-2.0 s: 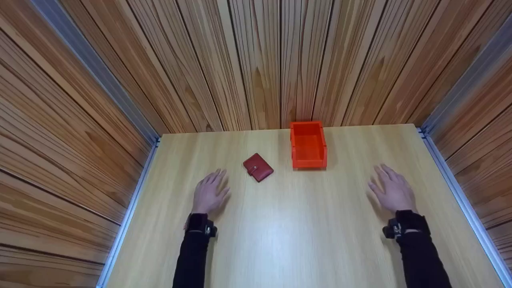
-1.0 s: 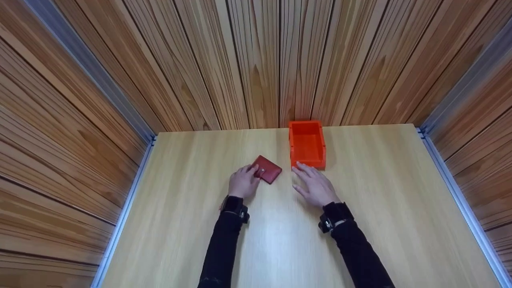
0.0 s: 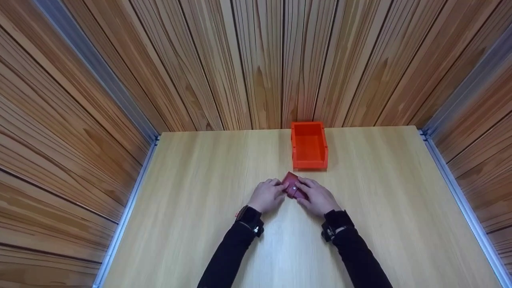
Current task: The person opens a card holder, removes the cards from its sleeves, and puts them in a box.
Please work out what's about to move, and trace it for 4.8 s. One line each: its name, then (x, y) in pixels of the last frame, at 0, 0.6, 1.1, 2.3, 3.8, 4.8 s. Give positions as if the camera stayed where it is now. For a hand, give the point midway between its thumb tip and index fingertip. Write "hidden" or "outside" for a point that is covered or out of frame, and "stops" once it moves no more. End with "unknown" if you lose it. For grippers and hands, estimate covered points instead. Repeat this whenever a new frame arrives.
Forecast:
red leather card holder: (293, 186) (298, 189) (299, 188) (300, 191) (307, 184) (305, 185)
left hand: (290, 190) (300, 206) (309, 204) (294, 191) (312, 185) (306, 185)
right hand: (301, 191) (312, 187) (310, 186) (314, 190) stops

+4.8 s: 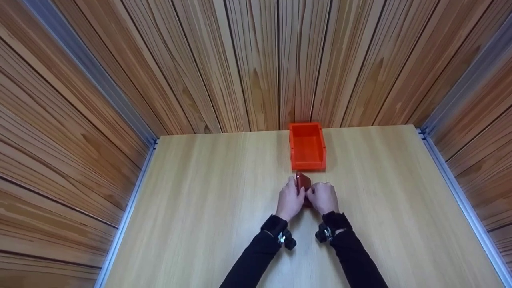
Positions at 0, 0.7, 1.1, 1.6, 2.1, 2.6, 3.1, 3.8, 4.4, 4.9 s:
red leather card holder: (303, 186) (299, 191) (298, 192) (297, 192) (297, 190) (297, 190) (297, 191) (295, 192) (286, 192) (285, 193)
left hand: (304, 186) (296, 189) (293, 190) (291, 187) (306, 195) (308, 195) (308, 196) (293, 191) (276, 191) (273, 194)
right hand: (315, 194) (323, 193) stops

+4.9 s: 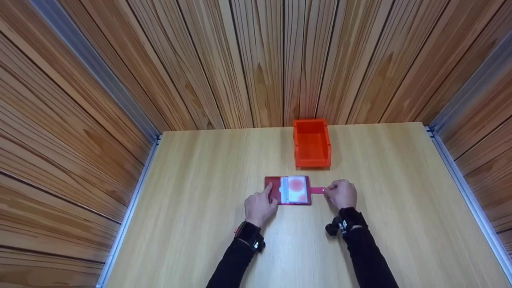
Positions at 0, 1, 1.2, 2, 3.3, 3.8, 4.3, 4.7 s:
white card with red spot: (297, 190) (297, 190) (297, 190) (297, 190) (297, 189) (284, 188) (279, 188) (286, 178)
left hand: (276, 191) (276, 191) (276, 191) (290, 193) (294, 191) (281, 191) (276, 190) (283, 181)
right hand: (329, 192) (306, 190) stops

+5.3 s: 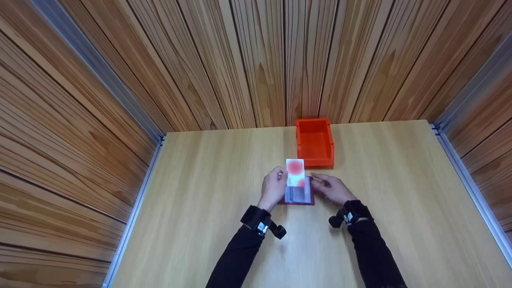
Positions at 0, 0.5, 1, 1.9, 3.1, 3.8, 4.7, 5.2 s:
white card with red spot: (295, 173) (298, 174) (300, 172) (319, 155) (317, 156) stops
left hand: (291, 175) (294, 177) (290, 179) (281, 191) stops
right hand: (315, 179) (307, 179) (309, 177) (328, 158) (317, 166) (318, 169) (308, 164) (308, 188)

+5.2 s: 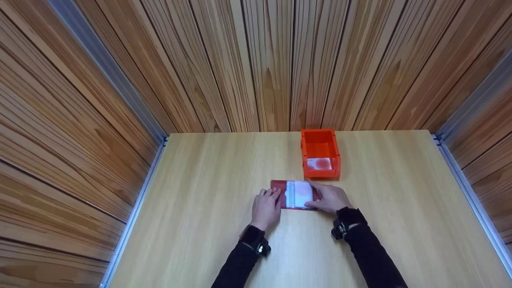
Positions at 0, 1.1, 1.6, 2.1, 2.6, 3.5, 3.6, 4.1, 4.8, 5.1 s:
left hand: (284, 195) (284, 195) (284, 196) (281, 190) (284, 196) (284, 197) (284, 197) (299, 195) stops
right hand: (310, 193) (308, 196) (310, 195) (292, 200) (298, 198) (314, 194) stops

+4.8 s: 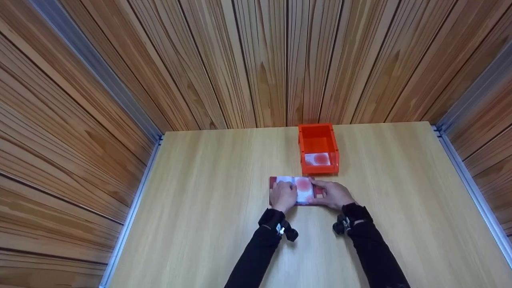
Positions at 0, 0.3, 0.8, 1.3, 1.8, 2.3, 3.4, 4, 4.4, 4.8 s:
white card with red spot: (303, 190) (303, 190) (293, 188) (283, 189) (285, 185) (292, 178) (313, 160) (324, 158) (324, 165) (320, 163)
left hand: (298, 190) (298, 190) (289, 188) (280, 190) (281, 186) (287, 180) (287, 187) (286, 194) stops
right hand: (313, 190) (313, 190) (313, 190) (313, 191) (313, 190) (311, 180) (321, 169) (335, 158) (333, 165) (328, 166)

